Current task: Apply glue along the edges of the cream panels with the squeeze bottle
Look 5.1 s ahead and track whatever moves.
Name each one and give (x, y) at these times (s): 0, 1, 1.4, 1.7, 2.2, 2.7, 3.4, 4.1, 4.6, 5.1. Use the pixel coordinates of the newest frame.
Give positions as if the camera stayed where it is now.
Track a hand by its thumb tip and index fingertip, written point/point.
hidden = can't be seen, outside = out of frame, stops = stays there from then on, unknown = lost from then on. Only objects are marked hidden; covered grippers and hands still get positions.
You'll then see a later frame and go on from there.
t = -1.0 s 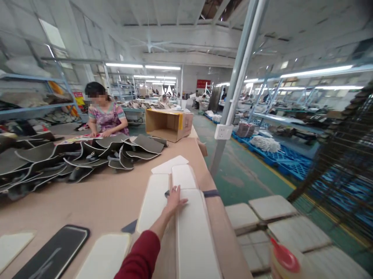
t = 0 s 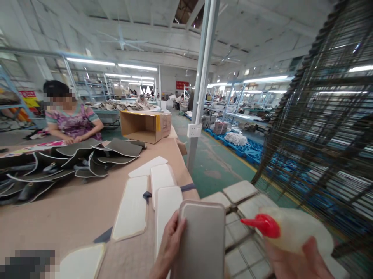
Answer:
squeeze glue bottle with red nozzle: (290, 230) outside outside (301, 255) (279, 246) (272, 255) (270, 261) hidden hidden (246, 228)
long cream panel with rounded corners: (201, 244) outside outside outside outside outside outside outside outside outside
left hand: (186, 217)/(190, 211) outside unknown
right hand: (309, 235)/(294, 221) outside/(284, 216) outside/(292, 218) (317, 274)/(287, 208) (289, 258)/(272, 209) outside/(257, 214) outside/(261, 225) unknown

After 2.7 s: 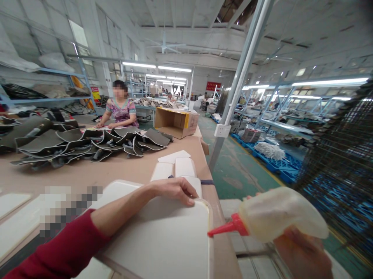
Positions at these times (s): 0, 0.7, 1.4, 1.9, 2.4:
squeeze glue bottle with red nozzle: (276, 215) (276, 225) hidden hidden (259, 204)
long cream panel with rounded corners: (152, 232) (150, 236) (146, 221) (150, 215) (156, 204)
left hand: (199, 209)/(189, 210) (191, 203)/(190, 206) (182, 188)/(179, 191) (177, 175)/(178, 178) (175, 169)/(176, 170)
right hand: (276, 225)/(271, 192) (280, 232)/(274, 206) unknown

